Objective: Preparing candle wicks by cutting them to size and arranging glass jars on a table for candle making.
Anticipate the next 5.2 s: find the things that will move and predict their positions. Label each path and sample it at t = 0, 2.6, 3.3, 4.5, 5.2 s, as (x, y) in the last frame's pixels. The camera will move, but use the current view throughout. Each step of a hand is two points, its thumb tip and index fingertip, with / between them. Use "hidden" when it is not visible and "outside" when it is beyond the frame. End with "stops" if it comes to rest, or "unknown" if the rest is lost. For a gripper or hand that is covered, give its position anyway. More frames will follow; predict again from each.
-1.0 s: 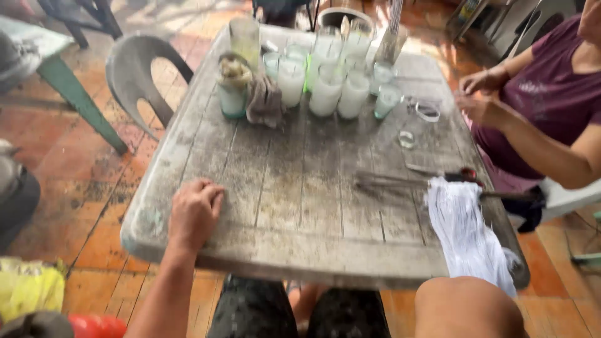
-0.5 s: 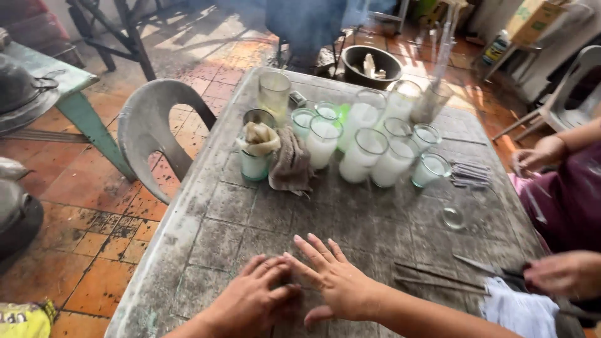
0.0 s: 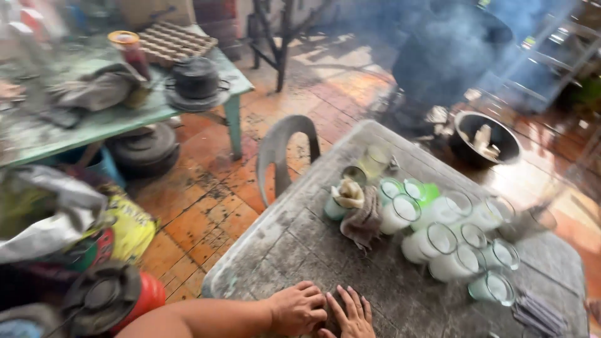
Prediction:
stained grey-beige towel: (97, 90) (97, 90) (41, 16) (187, 303) outside
left hand: (323, 320)/(318, 315) (68, 82)/(73, 86) (3, 16)/(3, 15) (111, 293)/(123, 294) outside

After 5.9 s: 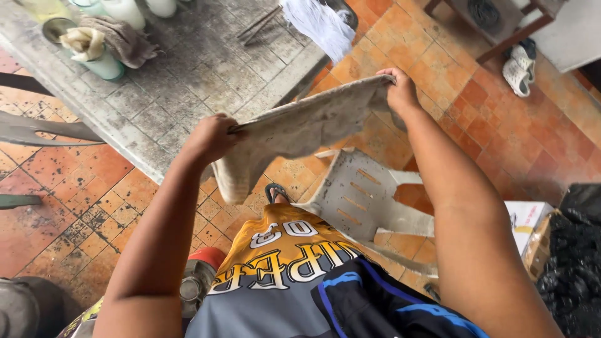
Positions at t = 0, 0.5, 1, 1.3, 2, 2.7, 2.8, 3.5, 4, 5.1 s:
stained grey-beige towel: (296, 130) (197, 60) (198, 63) (209, 97) (214, 100) (202, 68) (205, 74) (219, 89) (192, 93) (192, 93)
left hand: (245, 137)/(239, 133) (59, 49)/(49, 44) (155, 143)/(155, 139) (210, 154)/(203, 157) (163, 106)/(158, 107) (145, 120)/(138, 117) (175, 148)/(169, 148) (113, 110)/(113, 112) (127, 109)/(120, 103) (272, 310)/(264, 303)
right hand: (389, 87)/(375, 77) outside (289, 47)/(288, 46) (291, 89)/(285, 84) (252, 57)/(247, 49) (224, 75)/(214, 61) (254, 117)/(240, 105) (263, 27)/(260, 19) (225, 34)/(211, 19) (257, 147)/(212, 127)

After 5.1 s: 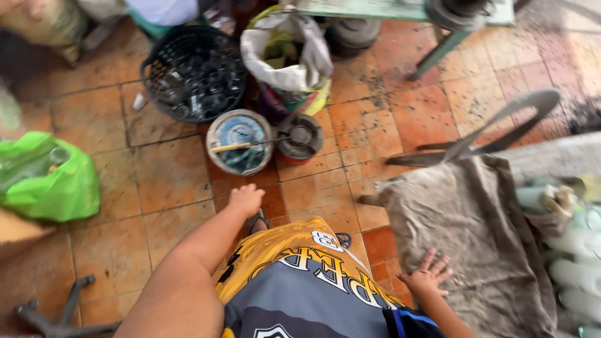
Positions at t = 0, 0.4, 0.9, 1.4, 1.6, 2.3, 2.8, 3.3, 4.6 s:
clear glass jar: hidden hidden hidden hidden hidden hidden (174, 86) (180, 89) (130, 71)
clear glass jar: hidden (199, 110) (199, 110) (199, 110) (199, 110) (199, 110) (199, 110) (198, 96) (172, 112)
left hand: (258, 200)/(264, 195) (162, 255)/(165, 258) (179, 215)/(179, 212) (141, 154)/(142, 151) (113, 135)/(116, 133) (137, 95)/(135, 89) (173, 88)/(170, 80) (174, 94)/(178, 82) (114, 67)/(133, 59)
right hand: (397, 273)/(436, 248) (344, 222)/(375, 206) (298, 179)/(314, 163) (240, 152)/(254, 131) (207, 150)/(223, 136) (174, 113)/(194, 108) (188, 99)/(201, 96) (180, 102)/(198, 93) (147, 110)/(149, 97)

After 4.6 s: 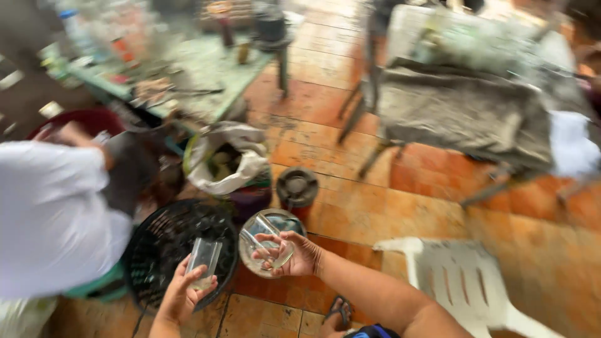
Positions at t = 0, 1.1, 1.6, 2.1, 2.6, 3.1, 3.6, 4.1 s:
clear glass jar: (203, 262) (394, 102) (469, 78) (473, 76) (462, 88) (462, 88) (487, 60) (481, 51)
clear glass jar: (267, 239) (466, 135) (504, 110) (487, 97) (488, 101) (488, 101) (491, 88) (490, 67)
left hand: (200, 267)/(193, 254) (391, 93)/(384, 95) (473, 75)/(466, 60) (483, 80)/(488, 65) (464, 61)/(458, 66) (462, 61)/(455, 59) (492, 66)/(494, 48) (482, 62)/(481, 45)
right hand: (279, 236)/(258, 238) (497, 124)/(476, 120) (511, 106)/(531, 97) (500, 93)/(495, 74) (527, 79)/(520, 74) (528, 67)/(532, 61) (502, 76)/(507, 64) (488, 66)/(501, 53)

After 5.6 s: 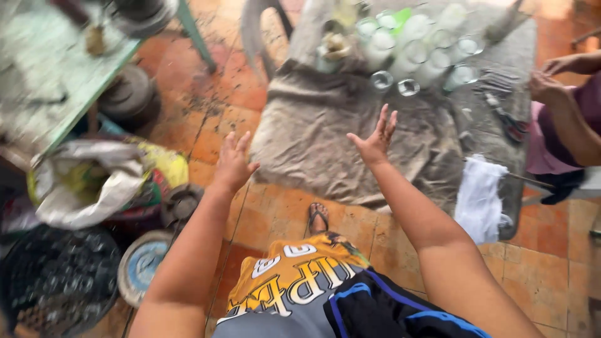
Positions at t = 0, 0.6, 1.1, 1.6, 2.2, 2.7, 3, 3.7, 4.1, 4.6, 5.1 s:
clear glass jar: hidden hidden hidden hidden hidden hidden (102, 266) (102, 266) (102, 266) (98, 260) (62, 274)
left hand: (258, 166)/(248, 134) (386, 92)/(394, 62) (385, 94)/(393, 64) (294, 124)/(285, 88) outside outside outside (7, 319)/(10, 310) (80, 269)/(79, 262) (104, 266)/(93, 252) (68, 274)/(49, 266)
right hand: (348, 135)/(386, 102) (398, 96)/(419, 73) (394, 96)/(413, 73) (351, 130)/(383, 94) (185, 298)/(163, 274) (134, 315)/(119, 291) (98, 307)/(94, 287) (54, 312)/(58, 296) (93, 257)/(79, 246) (99, 244)/(85, 237) (81, 245)/(82, 242)

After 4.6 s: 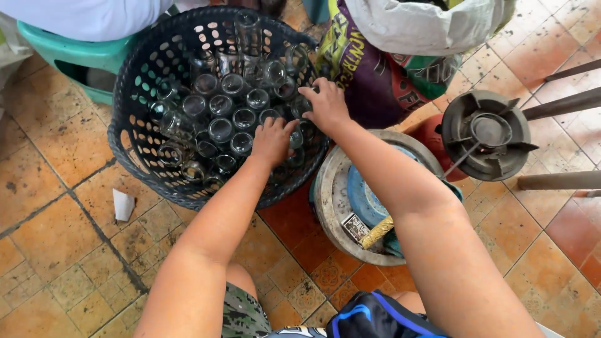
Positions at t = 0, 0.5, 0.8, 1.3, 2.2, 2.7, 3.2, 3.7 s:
clear glass jar: (293, 138) (266, 121) (253, 92) (302, 118) (321, 144) (324, 141) (467, 144) hidden
clear glass jar: (302, 105) (334, 94) (321, 108) (306, 156) (331, 190) (335, 199) (524, 265) hidden
clear glass jar: hidden hidden hidden hidden hidden (270, 58) (286, 88) outside
left hand: (292, 154)/(296, 121) (274, 127)/(256, 92) (235, 94)/(240, 99) (280, 114)/(278, 112) (276, 81)/(289, 49) (266, 14)/(259, 25) (265, 43)/(284, 63) outside
right hand: (306, 116)/(302, 90) (362, 93)/(355, 88) (327, 104)/(313, 112) (312, 120)/(300, 110) (338, 149)/(319, 134) (345, 148)/(324, 130) (519, 160)/(466, 127) unknown

